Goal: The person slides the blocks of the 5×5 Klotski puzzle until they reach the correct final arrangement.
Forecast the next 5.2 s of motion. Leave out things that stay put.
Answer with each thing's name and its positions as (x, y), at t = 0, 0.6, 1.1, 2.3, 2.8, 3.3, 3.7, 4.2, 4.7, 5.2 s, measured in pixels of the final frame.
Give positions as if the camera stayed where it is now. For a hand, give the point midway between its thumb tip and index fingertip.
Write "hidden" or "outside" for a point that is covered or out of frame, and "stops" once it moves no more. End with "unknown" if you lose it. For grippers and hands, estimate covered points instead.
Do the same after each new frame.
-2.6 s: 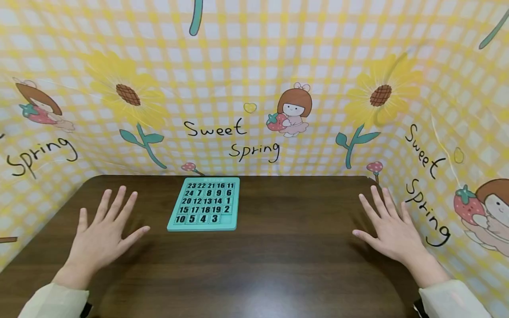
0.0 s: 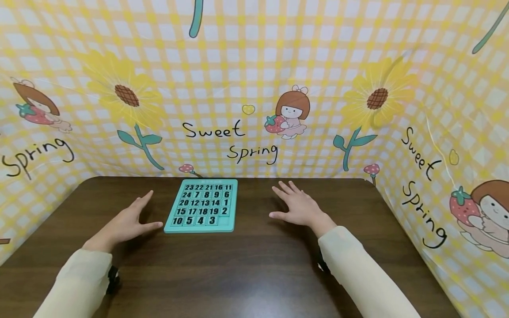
teal sliding number puzzle: (202, 205) (202, 205) (203, 205) (208, 206) (213, 208) (222, 212) (229, 214) (237, 216) (246, 220) (259, 227)
left hand: (152, 205) (165, 209) (167, 213) (175, 217) (180, 220) (187, 224) (193, 226) (202, 229) (210, 233) (221, 240)
right hand: (262, 200) (240, 205) (228, 208) unknown

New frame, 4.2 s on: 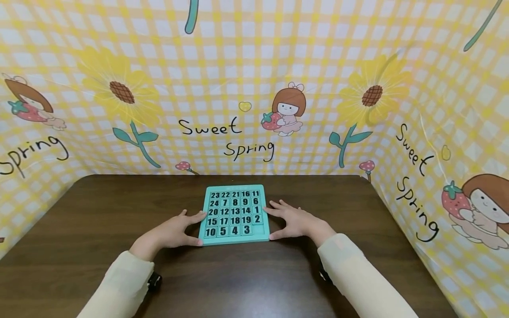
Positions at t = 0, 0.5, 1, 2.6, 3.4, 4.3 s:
teal sliding number puzzle: (235, 213) (244, 217) (256, 224) (262, 230) stops
left hand: (199, 226) (208, 230) (218, 237) (243, 251) (265, 268) (275, 270)

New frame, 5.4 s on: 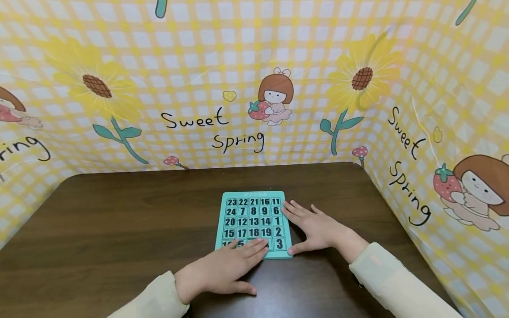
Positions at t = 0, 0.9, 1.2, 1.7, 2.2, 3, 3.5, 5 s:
left hand: (256, 267) (231, 265) (236, 266) unknown

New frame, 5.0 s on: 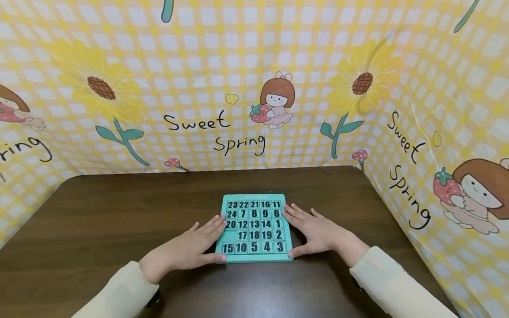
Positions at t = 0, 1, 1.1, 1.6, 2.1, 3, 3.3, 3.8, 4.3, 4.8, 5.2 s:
left hand: (220, 237) (221, 251) (220, 250) (227, 234) (229, 230) unknown

